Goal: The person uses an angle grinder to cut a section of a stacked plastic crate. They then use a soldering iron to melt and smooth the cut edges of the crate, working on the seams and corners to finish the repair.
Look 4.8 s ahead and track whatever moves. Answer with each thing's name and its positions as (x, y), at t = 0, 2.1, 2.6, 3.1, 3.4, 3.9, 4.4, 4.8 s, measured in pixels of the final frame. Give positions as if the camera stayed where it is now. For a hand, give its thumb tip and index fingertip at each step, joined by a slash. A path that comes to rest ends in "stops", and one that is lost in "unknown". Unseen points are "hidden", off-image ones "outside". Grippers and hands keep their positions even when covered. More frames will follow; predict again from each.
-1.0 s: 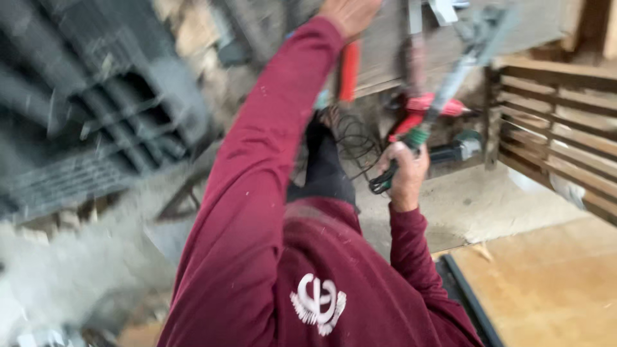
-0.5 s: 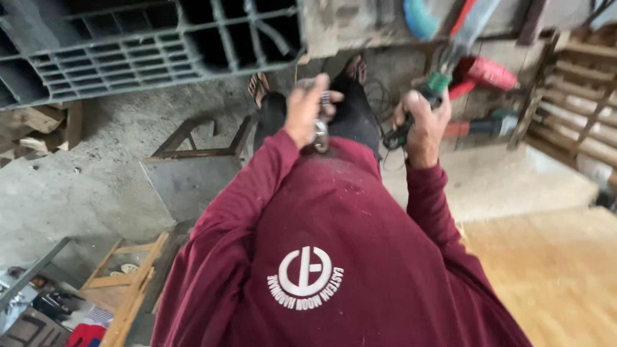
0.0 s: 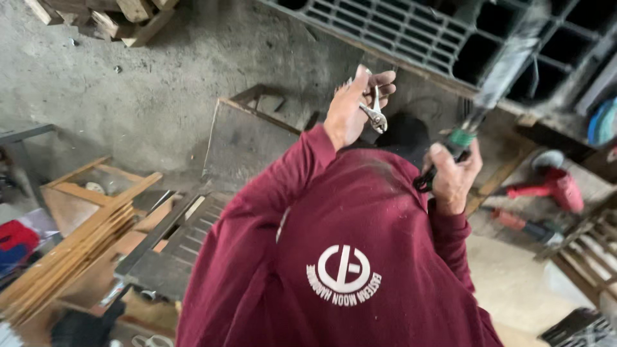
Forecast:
soldering iron with green and black handle: (477, 114) (402, 78) (410, 79) (400, 75) (409, 85) (421, 98) (414, 86) (420, 83)
metal slip-joint pliers: (374, 108) hidden outside outside outside outside (289, 9) (287, 13)
right hand: (436, 143)/(446, 131) (366, 106)/(380, 101) (396, 120)/(419, 105) (407, 107)/(424, 89) (421, 116)/(429, 103) (445, 127)/(449, 118) (446, 109)/(440, 106) (450, 102)/(445, 100)

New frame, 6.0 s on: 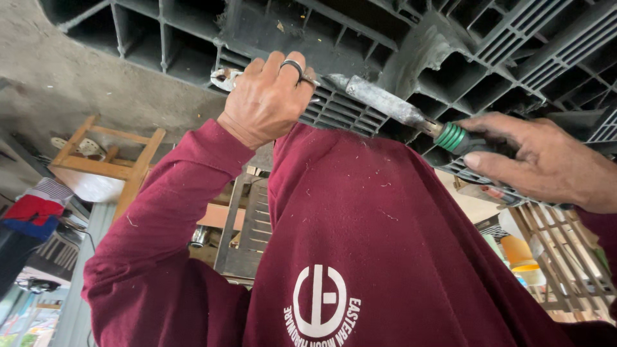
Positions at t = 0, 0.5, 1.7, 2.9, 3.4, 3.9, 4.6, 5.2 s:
soldering iron with green and black handle: (428, 126) (427, 118) (450, 116) (448, 115) (449, 116) stops
left hand: (302, 80)/(293, 83) (300, 86)/(301, 80) (308, 82)/(307, 76) (307, 80)/(306, 74) (308, 79)/(305, 74) (310, 81)/(303, 72) stops
right hand: (469, 162)/(456, 139) (473, 158)/(454, 129) (500, 149)/(478, 124) (496, 146)/(475, 121) (495, 146)/(477, 122) (508, 149)/(486, 127) (504, 147)/(483, 120) (501, 147)/(479, 120)

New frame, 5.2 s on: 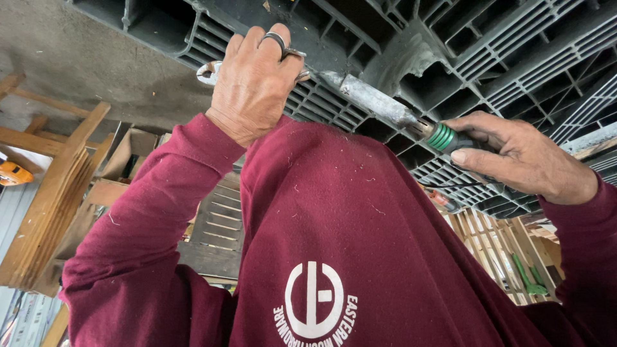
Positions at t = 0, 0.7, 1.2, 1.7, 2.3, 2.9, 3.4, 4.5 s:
soldering iron with green and black handle: (421, 127) (422, 127) (425, 134) (426, 134) (425, 133) (415, 133) (404, 129) (388, 139)
metal slip-joint pliers: (247, 70) (248, 70) (249, 69) (249, 70) (252, 70) (250, 68) (247, 49) (240, 29)
left hand: (290, 70)/(291, 61) (288, 68)/(290, 65) (294, 68)/(288, 66) (298, 73)/(292, 68) (289, 69)/(289, 70) (300, 70)/(292, 63) (302, 58)/(293, 42) (310, 34)/(291, 19)
right hand: (459, 160)/(442, 134) (458, 159)/(442, 134) (463, 164)/(446, 141) (468, 165)/(448, 142) (462, 163)/(447, 141) (451, 166)/(435, 145) (433, 170)/(423, 143) (400, 180)/(407, 148)

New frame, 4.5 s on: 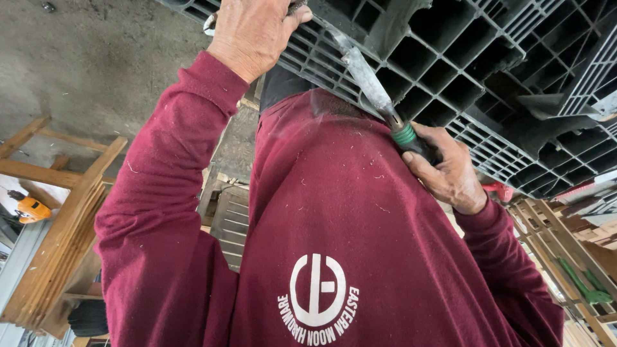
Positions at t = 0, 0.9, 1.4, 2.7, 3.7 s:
soldering iron with green and black handle: (391, 116) (408, 117) (411, 76) (417, 37) (419, 35)
metal slip-joint pliers: (246, 14) outside (250, 13) stops
left hand: (310, 16)/(292, 4) (272, 7)/outside (280, 6)/outside (289, 10)/(266, 10) (288, 8)/(264, 8)
right hand: (406, 156)/(411, 124) (429, 156)/(431, 129) (445, 108)/(431, 81) (454, 68)/(434, 26) (461, 63)/(438, 31)

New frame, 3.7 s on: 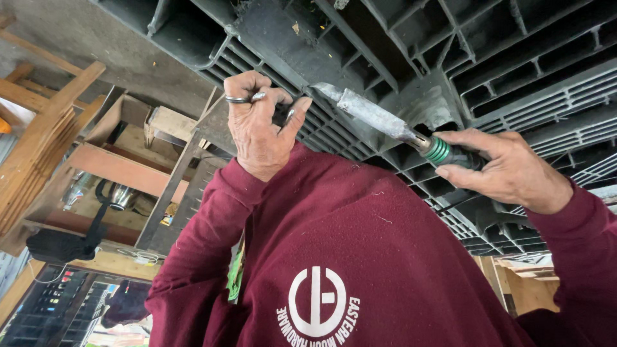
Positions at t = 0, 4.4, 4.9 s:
soldering iron with green and black handle: (417, 140) (431, 148) (425, 164)
right hand: (445, 178)/(433, 142) (464, 186)/(445, 149) (455, 196)/(442, 169)

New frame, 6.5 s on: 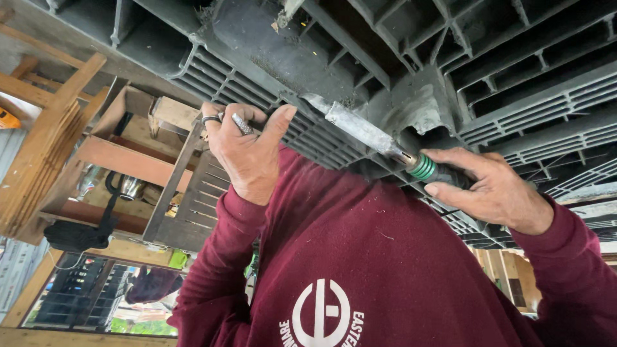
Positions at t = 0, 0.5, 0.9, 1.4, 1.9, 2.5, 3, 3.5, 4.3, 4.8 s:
soldering iron with green and black handle: (405, 156) (404, 156) (415, 153) (407, 160) (402, 156) (389, 171) (366, 184) (345, 204) (303, 210) (308, 207)
metal slip-joint pliers: (238, 122) (239, 120) (238, 119) (240, 119) (239, 119) (206, 111) (190, 105) (177, 99) (141, 85) (164, 46)
left hand: (292, 110)/(260, 122) (291, 109)/(259, 123) (288, 108)/(258, 121) (289, 108)/(257, 124) (287, 108)/(255, 125) (227, 102)/(214, 96) unknown
right hand: (432, 193)/(423, 156) (432, 192)/(420, 156) (443, 191)/(432, 159) (436, 194)/(423, 166) (427, 192)/(419, 163) (410, 209)/(412, 179) (375, 225)/(387, 193) (345, 240)/(364, 213) (295, 239)/(317, 222) (293, 243)/(320, 218)

